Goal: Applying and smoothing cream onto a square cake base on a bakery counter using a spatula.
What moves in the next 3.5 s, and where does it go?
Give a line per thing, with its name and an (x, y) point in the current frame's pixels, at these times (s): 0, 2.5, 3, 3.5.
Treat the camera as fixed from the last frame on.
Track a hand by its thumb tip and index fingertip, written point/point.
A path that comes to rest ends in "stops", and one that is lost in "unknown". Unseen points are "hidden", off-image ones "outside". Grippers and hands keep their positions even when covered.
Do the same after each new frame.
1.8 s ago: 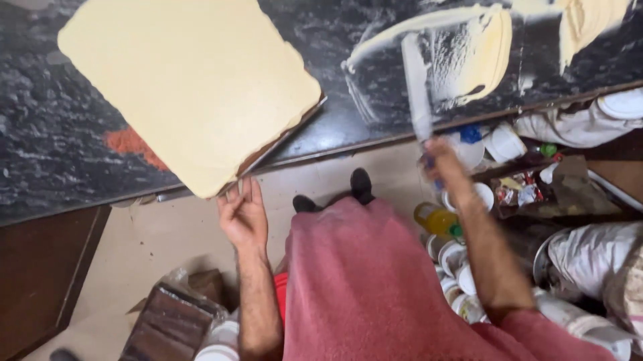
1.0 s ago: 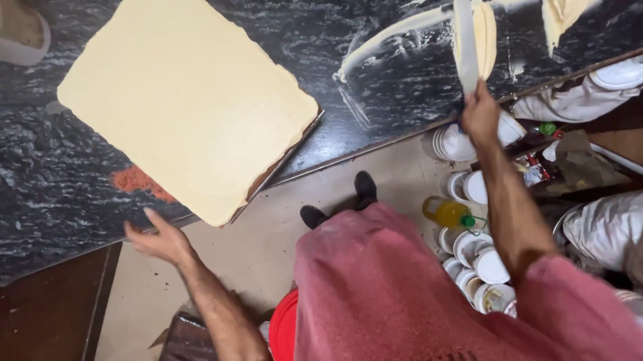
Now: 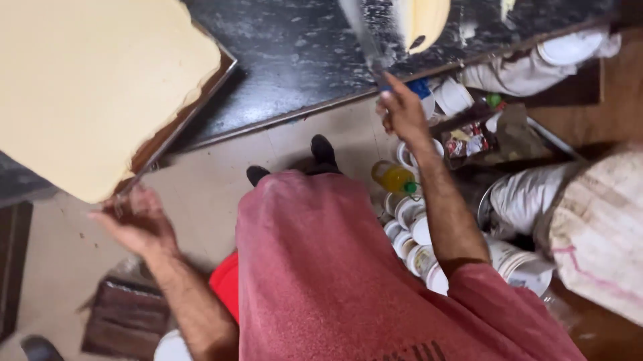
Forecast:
square cream-covered cake on a metal tray: (90, 70) outside outside outside
long metal spatula with a blue handle: (369, 48) hidden (154, 37) hidden
left hand: (88, 214)/(108, 197) (205, 124)/(223, 121) (196, 116)/(210, 117) (99, 41)/(58, 35)

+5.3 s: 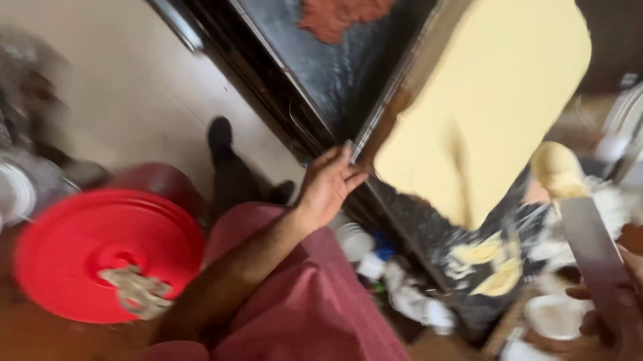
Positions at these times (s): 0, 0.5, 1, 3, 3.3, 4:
square cream-covered cake on a metal tray: (482, 95) (482, 55) (472, 40) (454, 123) (434, 117) (341, 43)
long metal spatula with a blue handle: hidden hidden (529, 67) (471, 222) (483, 246) (457, 232)
left hand: (343, 151)/(353, 149) (371, 124)/(382, 138) (380, 117)/(392, 129) (366, 75)/(375, 80) (295, 51)/(315, 50) (304, 102)/(315, 95)

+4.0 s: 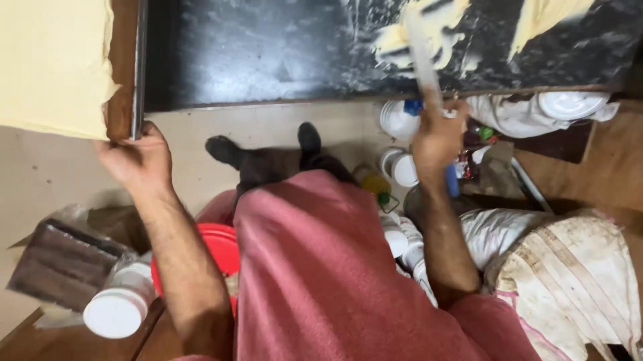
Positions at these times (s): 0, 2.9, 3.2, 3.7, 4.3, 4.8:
square cream-covered cake on a metal tray: (55, 55) outside outside (141, 6) (65, 13) (37, 14)
long metal spatula with a blue handle: (430, 85) (175, 76) outside (350, 41) (406, 139) (367, 87)
left hand: (96, 122)/(101, 108) (201, 95)/(214, 98) (193, 106)/(207, 105) (181, 120)/(196, 117) (38, 160)/(63, 139) (46, 168)/(65, 162)
right hand: (419, 114)/(420, 91) (96, 53)/(127, 54) outside outside (406, 190)/(410, 156) (372, 133)/(386, 108)

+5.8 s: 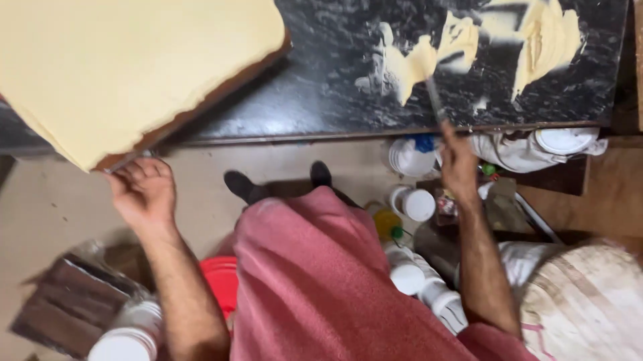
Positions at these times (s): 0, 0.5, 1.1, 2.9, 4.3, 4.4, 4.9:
square cream-covered cake on a metal tray: (121, 55) (167, 112) (160, 37) hidden (145, 53) (156, 49) (181, 67)
long metal spatula with a blue handle: (437, 105) (413, 136) (213, 81) (436, 140) (444, 104) (407, 121) (417, 180)
left hand: (101, 173)/(111, 166) (125, 196)/(132, 183) (203, 134)/(207, 124) unknown
right hand: (441, 151)/(443, 123) (423, 166)/(423, 143) (218, 74)/(194, 70) (499, 165)/(462, 144) (420, 140)/(434, 127) (399, 147)/(412, 140) (425, 194)/(422, 180)

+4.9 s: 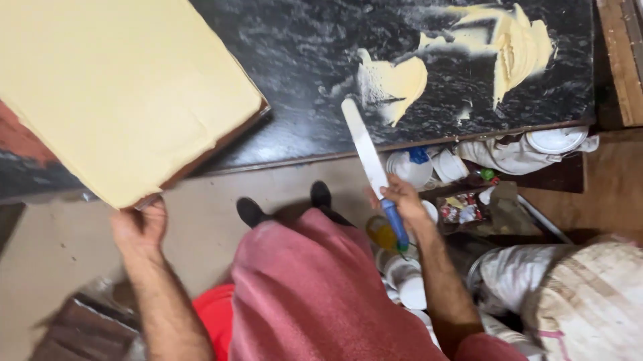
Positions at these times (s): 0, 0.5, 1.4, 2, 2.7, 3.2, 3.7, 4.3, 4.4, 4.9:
square cream-covered cake on a metal tray: (111, 80) (121, 103) (148, 40) (137, 34) (147, 30) (137, 71) (120, 92) (101, 78) (108, 73) (117, 63)
long metal spatula with a blue handle: (375, 172) (419, 124) (18, 24) (50, 51) (248, 153) (422, 127) (497, 81) (426, 131) (439, 121) (369, 142)
left hand: (118, 188)/(126, 176) (90, 178)/(98, 160) (195, 150)/(210, 151) (188, 142)/(208, 144) (190, 149)/(208, 151) (131, 197)/(145, 177) (114, 226)/(126, 210) (112, 216)/(132, 204) (110, 213)/(128, 204) (118, 204)/(135, 193)
right hand: (384, 186)/(380, 172) (441, 152)/(430, 137) outside (21, 69)/(52, 74) (288, 175)/(242, 152) (424, 162)/(428, 138) (480, 113)/(496, 92) (439, 171)/(443, 147) (448, 169)/(455, 145) (378, 154)/(387, 134)

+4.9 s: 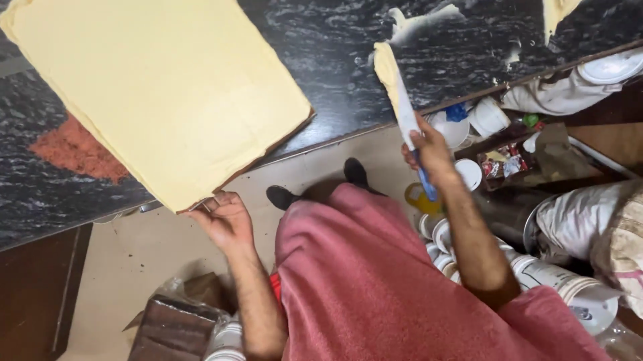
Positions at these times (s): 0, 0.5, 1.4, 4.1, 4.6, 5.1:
square cream-covered cake on a metal tray: (161, 85) (167, 90) (214, 126) (261, 130) (300, 123) (164, 158)
long metal spatula with a blue handle: (406, 120) (383, 92) (474, 115) (395, 152) (554, 101) (514, 105)
left hand: (182, 215)/(194, 203) (184, 222)/(195, 207) (201, 215)/(203, 195) (232, 145)/(254, 134) (202, 205)/(210, 181) (177, 235)/(186, 213)
right hand: (417, 132)/(424, 110) (393, 136)/(394, 109) (480, 132)/(474, 115) (448, 149)/(395, 142) (613, 128)/(602, 91) (524, 141)/(526, 115)

